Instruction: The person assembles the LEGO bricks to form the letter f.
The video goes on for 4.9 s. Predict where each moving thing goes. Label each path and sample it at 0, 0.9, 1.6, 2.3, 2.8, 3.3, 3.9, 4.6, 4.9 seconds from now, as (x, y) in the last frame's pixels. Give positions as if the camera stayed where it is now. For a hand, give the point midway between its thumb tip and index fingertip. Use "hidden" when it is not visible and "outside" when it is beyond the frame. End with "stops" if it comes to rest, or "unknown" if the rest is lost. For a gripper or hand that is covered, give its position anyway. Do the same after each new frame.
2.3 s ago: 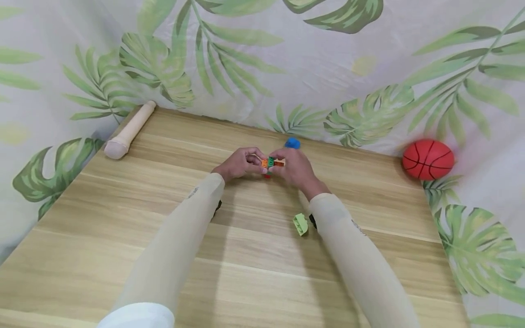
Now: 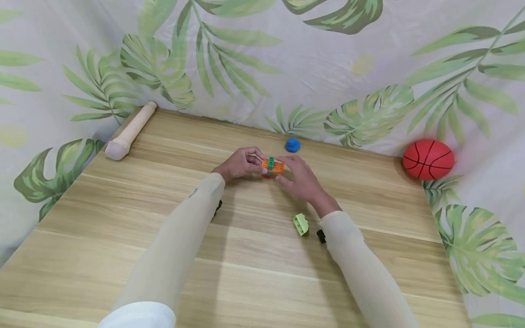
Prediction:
light green LEGO brick: (301, 224) (301, 227) (298, 221) (301, 222) (302, 221) (295, 203) (293, 174) (280, 165) (277, 165)
right hand: (267, 167) (281, 209) (287, 222) (286, 223) (287, 222) (281, 204) (281, 175) (267, 165) (264, 165)

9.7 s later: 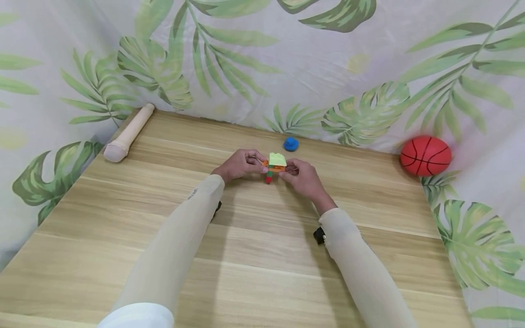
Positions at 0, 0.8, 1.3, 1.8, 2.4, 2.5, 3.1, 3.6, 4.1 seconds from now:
right hand: (271, 169) (268, 164) stops

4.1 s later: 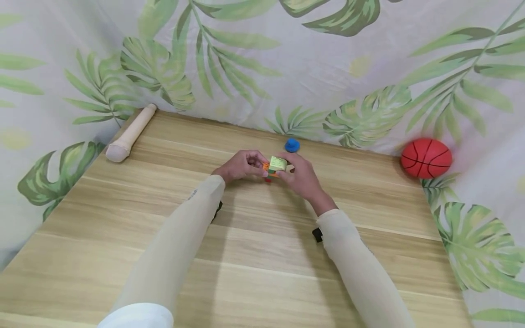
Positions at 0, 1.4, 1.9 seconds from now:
right hand: (266, 165) (273, 179) (273, 177)

